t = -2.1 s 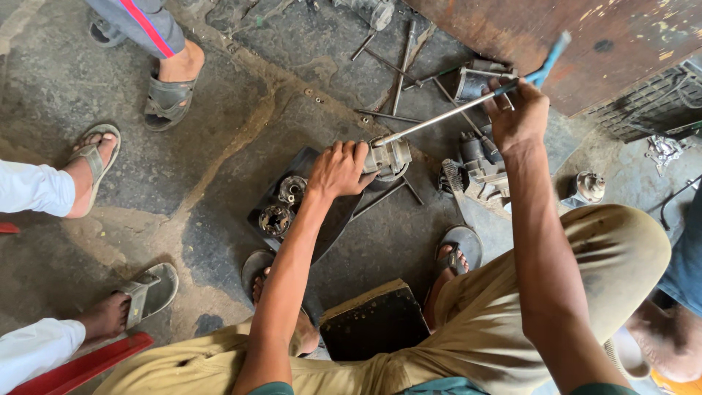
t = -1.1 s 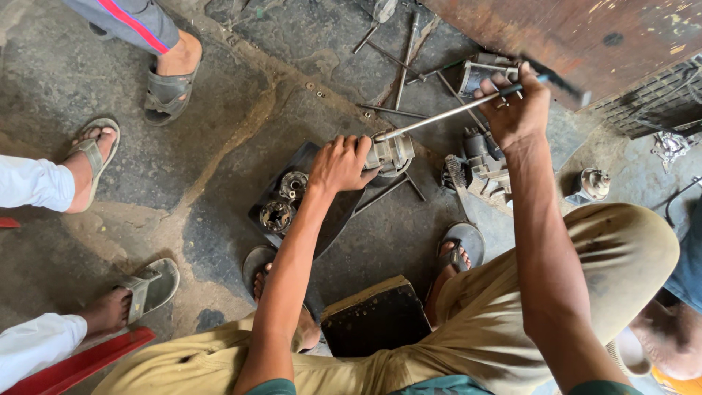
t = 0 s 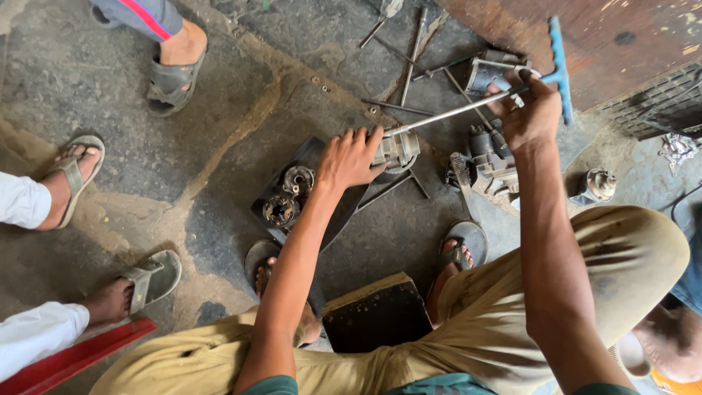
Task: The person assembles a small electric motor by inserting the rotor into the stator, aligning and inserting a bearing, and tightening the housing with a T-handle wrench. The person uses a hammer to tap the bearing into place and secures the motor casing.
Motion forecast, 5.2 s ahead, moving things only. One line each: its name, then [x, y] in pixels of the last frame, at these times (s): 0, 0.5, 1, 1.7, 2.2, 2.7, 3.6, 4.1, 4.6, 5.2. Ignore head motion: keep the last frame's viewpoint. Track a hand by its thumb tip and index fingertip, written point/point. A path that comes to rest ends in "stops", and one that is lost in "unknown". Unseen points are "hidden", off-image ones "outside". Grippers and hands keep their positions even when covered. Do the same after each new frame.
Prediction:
blue T-handle wrench: [477, 104] [479, 101] [469, 97] [475, 98] [477, 89] [478, 83] [480, 95] stops
left hand: [385, 163]/[376, 127] [382, 163]/[375, 129] [385, 163]/[370, 125] [381, 165]/[368, 130] [385, 165]/[372, 131] [387, 168]/[378, 128] [389, 167]/[378, 134] [387, 166]/[380, 118] [387, 169]/[378, 109] [387, 169]/[376, 115]
right hand: [537, 72]/[521, 74] [532, 77]/[526, 74] [516, 70]/[516, 73] [541, 65]/[526, 63] [558, 53]/[573, 21] [570, 31]/[558, 62] [556, 96]/[554, 60] [528, 70]/[542, 56] [533, 53]/[558, 65] [552, 50]/[561, 70]

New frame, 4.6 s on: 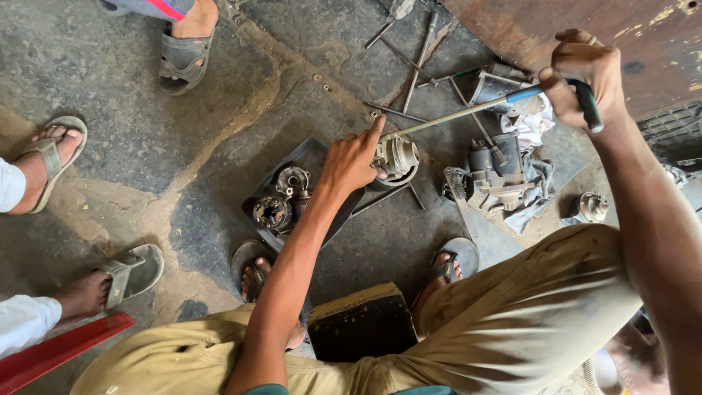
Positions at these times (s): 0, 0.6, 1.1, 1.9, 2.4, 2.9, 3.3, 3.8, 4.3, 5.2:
blue T-handle wrench: [488, 105] [484, 105] [486, 100] [491, 114] stops
left hand: [384, 175]/[380, 113] [384, 174]/[377, 119] [383, 168]/[376, 118] [395, 164]/[385, 119] [397, 165]/[384, 117] [400, 166]/[387, 122] stops
right hand: [544, 73]/[567, 87] [561, 70]/[569, 91] [539, 69]/[544, 68] [567, 86]/[570, 103] [584, 79]/[591, 49] [579, 95]/[580, 95] [590, 72]/[584, 60] [587, 73]/[584, 103] [598, 56]/[577, 94] [606, 100]/[592, 70]

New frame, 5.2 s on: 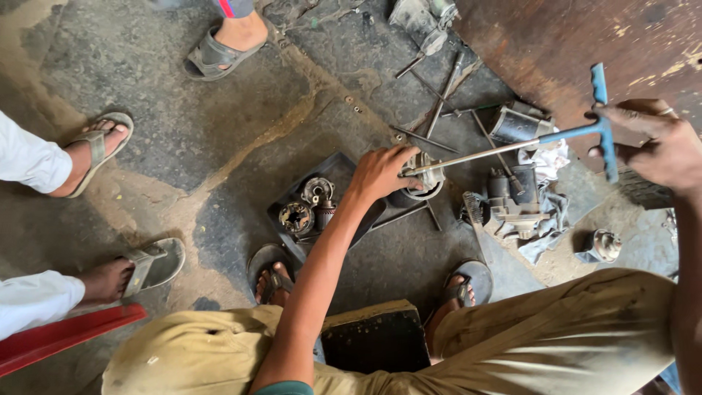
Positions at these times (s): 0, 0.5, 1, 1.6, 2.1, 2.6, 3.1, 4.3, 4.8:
right hand: [620, 141]/[608, 113] [613, 106]/[600, 118] [602, 126]/[599, 153] [613, 153]/[601, 121] [604, 114]/[591, 121] [597, 126]/[602, 153] [607, 124]/[601, 116] [605, 110]/[601, 131] [595, 156]/[590, 120]

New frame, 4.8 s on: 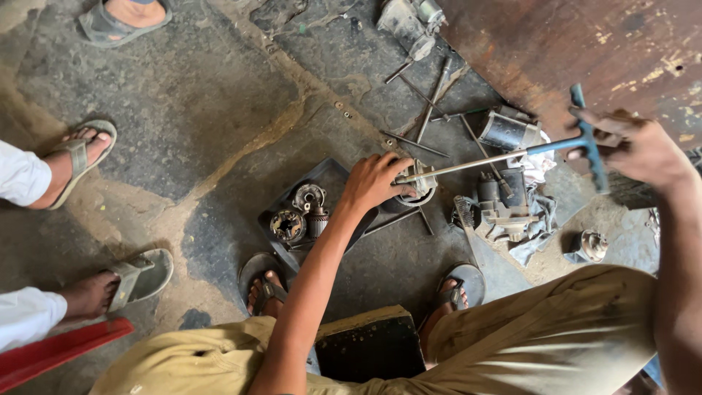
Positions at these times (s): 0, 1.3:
right hand: [580, 159]/[575, 124] [590, 146]/[581, 113]

